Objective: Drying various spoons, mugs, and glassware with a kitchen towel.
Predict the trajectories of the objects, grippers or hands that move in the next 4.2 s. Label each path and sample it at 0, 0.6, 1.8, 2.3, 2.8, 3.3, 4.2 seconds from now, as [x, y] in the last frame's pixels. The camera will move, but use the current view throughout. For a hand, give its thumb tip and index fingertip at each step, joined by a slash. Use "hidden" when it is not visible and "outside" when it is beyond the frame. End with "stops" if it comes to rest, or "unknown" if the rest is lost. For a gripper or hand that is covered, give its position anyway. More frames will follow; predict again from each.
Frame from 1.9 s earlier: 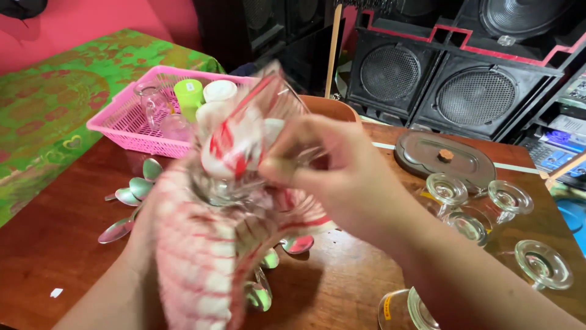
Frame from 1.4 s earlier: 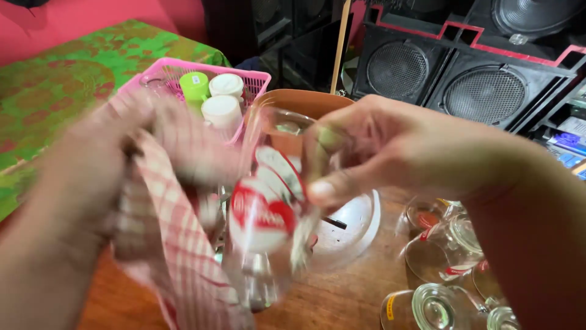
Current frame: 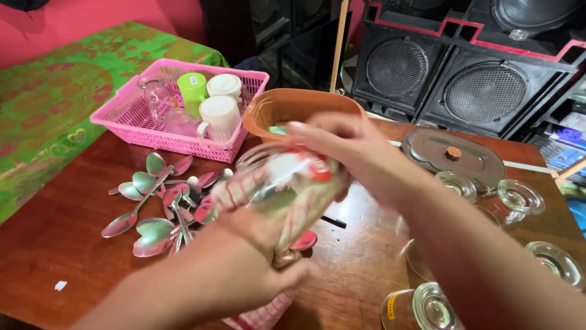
clear glass mug with red Carnation logo: [288, 188] [278, 193] [308, 199] [306, 199] [322, 201] [281, 203] [302, 187]
red and white checked kitchen towel: [279, 225] [287, 218] [243, 180] [286, 212] [273, 230] [288, 227] [290, 215]
left hand: [311, 271]/[304, 224] [301, 265]/[299, 234] [262, 290]/[289, 222] [274, 219]/[273, 188] [276, 245]/[256, 194] [313, 282]/[323, 228] [319, 253]/[312, 209]
right hand: [304, 120]/[291, 151] [293, 124]/[284, 89] [327, 150]/[319, 197] [327, 148]/[316, 189] [332, 153]/[319, 188] [290, 120]/[285, 152] [350, 99]/[288, 145]

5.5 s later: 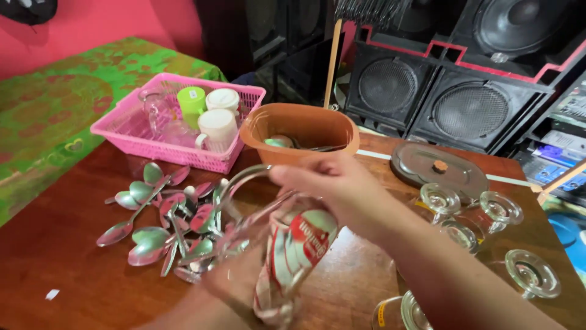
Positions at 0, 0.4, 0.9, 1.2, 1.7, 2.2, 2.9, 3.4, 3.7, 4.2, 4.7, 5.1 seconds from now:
clear glass mug with red Carnation logo: [279, 248] [283, 190] [281, 201] [274, 239] [290, 215] [298, 181] [297, 181] [284, 189] [303, 159] [295, 169] [280, 192] [281, 198]
red and white checked kitchen towel: [284, 266] [256, 245] [253, 261] [281, 250] [287, 240] [285, 231] [296, 213] [284, 240] [261, 221] [266, 214] [253, 247] [281, 223]
left hand: [303, 305]/[307, 255] [287, 261]/[285, 215] [275, 242]/[277, 202] [288, 246]/[302, 215] [303, 266]/[309, 232] [302, 234]/[297, 193] [306, 229]/[310, 194] [303, 242]/[285, 174] [307, 228]/[300, 185] [280, 217]/[304, 175] [268, 245]/[296, 208] [282, 255]/[307, 207]
right hand: [290, 167]/[281, 178] [340, 133]/[305, 157] [315, 152]/[301, 164] [296, 161]/[288, 185] [318, 150]/[303, 178] [339, 122]/[323, 138] [344, 110]/[318, 130] [335, 112]/[315, 135] [364, 98]/[311, 135] [337, 127]/[309, 132] [310, 134]/[295, 153] [305, 127]/[301, 146]

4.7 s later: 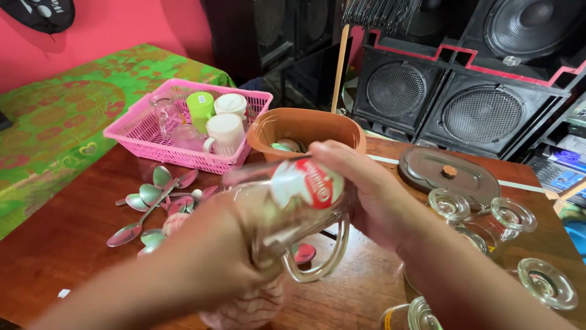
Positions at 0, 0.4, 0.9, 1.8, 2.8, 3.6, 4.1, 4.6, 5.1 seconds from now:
clear glass mug with red Carnation logo: [288, 202] [289, 208] [318, 197] [294, 199] [297, 209] [271, 197] [283, 198] [295, 184] [251, 191]
red and white checked kitchen towel: [261, 257] [289, 233] [240, 189] [258, 237] [279, 232] [260, 257] [239, 242] [272, 246] [233, 257]
left hand: [276, 255]/[304, 218] [290, 265]/[316, 217] [281, 192]/[263, 164] [278, 284]/[274, 226] [299, 323]/[312, 240] [298, 255]/[304, 201] [270, 239]/[291, 223] [230, 191]/[243, 205] [175, 162]/[211, 179]
right hand: [319, 144]/[304, 162] [313, 137]/[310, 156] [347, 147]/[314, 181] [323, 145]/[297, 174] [332, 143]/[305, 174] [316, 130]/[295, 148] [317, 152]/[282, 165] [296, 172]/[289, 162] [261, 201]/[280, 202]

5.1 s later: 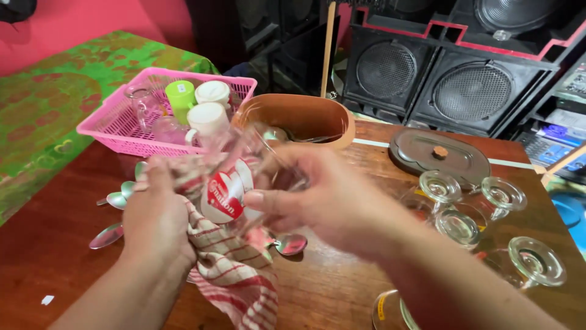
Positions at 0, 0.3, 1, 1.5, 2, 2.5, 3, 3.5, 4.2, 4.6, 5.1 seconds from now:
clear glass mug with red Carnation logo: [240, 183] [255, 172] [290, 144] [245, 142] [213, 166] [300, 163] [311, 147] [291, 143] [183, 197] [152, 184] [263, 139]
red and white checked kitchen towel: [224, 252] [245, 191] [229, 164] [213, 253] [193, 267] [236, 146] [255, 156] [216, 143] [232, 260] [237, 265] [217, 234]
left hand: [158, 156]/[198, 172] [224, 131]/[240, 150] [232, 168]/[257, 174] [186, 167]/[198, 180] [178, 157]/[194, 154] [248, 200]/[239, 174] [266, 174]/[274, 156] [238, 178]/[252, 161] [149, 133]/[214, 149] [159, 162]/[222, 162] [172, 145]/[232, 142]
right hand: [249, 194]/[269, 194] [277, 199]/[267, 193] [259, 196]/[247, 177] [244, 205]/[228, 180] [231, 239]/[196, 213] [263, 210]/[256, 201] [288, 170]/[276, 163] [274, 190]/[260, 183] [265, 185]/[246, 180] [266, 171]/[244, 178] [307, 135]/[284, 145]

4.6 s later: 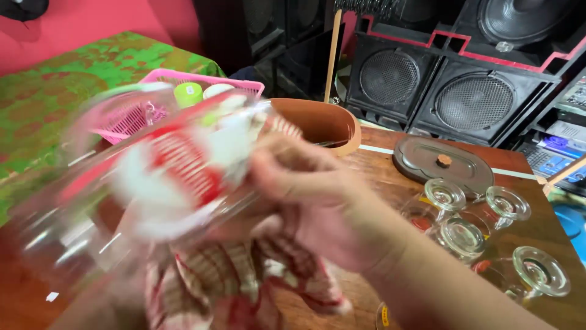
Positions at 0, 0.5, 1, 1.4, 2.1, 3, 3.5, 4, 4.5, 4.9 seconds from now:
clear glass mug with red Carnation logo: [151, 183] [260, 141] [248, 171] [243, 162] [284, 138] [270, 172] [368, 228] [323, 239] [286, 219] [293, 200]
red and white checked kitchen towel: [233, 266] [214, 235] [221, 267] [228, 258] [216, 171] [141, 203] [234, 201] [246, 284] [261, 266] [298, 263]
left hand: [157, 163]/[219, 163] [170, 146]/[229, 143] [193, 188]/[211, 191] [198, 190]/[226, 192] [214, 174]/[262, 166] [120, 174]/[168, 153] [241, 113]/[257, 122] [279, 255]/[300, 232] [232, 290]/[269, 214] [266, 245]/[256, 204]
right hand: [264, 172]/[241, 179] [303, 138]/[281, 148] [240, 219]/[243, 210] [245, 227]/[232, 209] [271, 183]/[258, 166] [359, 133]/[303, 139] [351, 180]/[284, 183] [328, 199]/[272, 192] [322, 176]/[271, 208] [339, 153]/[284, 183]

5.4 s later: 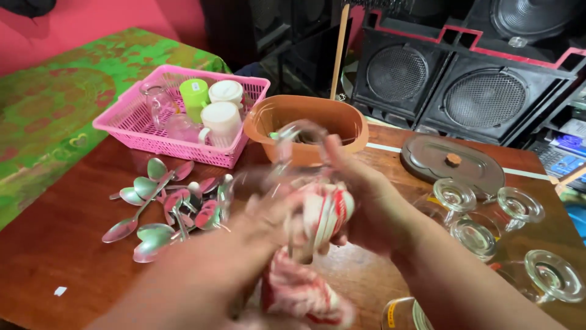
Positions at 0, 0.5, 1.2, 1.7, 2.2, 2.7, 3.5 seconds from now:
clear glass mug with red Carnation logo: [291, 206] [293, 177] [295, 196] [259, 227] [263, 162] [198, 134] [131, 87]
red and white checked kitchen towel: [302, 257] [302, 242] [283, 249] [212, 194] [225, 242] [215, 246] [134, 146]
left hand: [278, 287]/[294, 221] [260, 180]/[283, 173] [282, 247]/[306, 201] [204, 145]/[227, 145] [209, 212]/[220, 199] [196, 193]/[206, 186] [110, 91]/[100, 96]
right hand: [337, 138]/[288, 187] [343, 122]/[303, 160] [323, 127]/[301, 182] [286, 192]/[261, 192] [250, 175]/[294, 129] [201, 151]/[251, 108] [158, 143]/[169, 102]

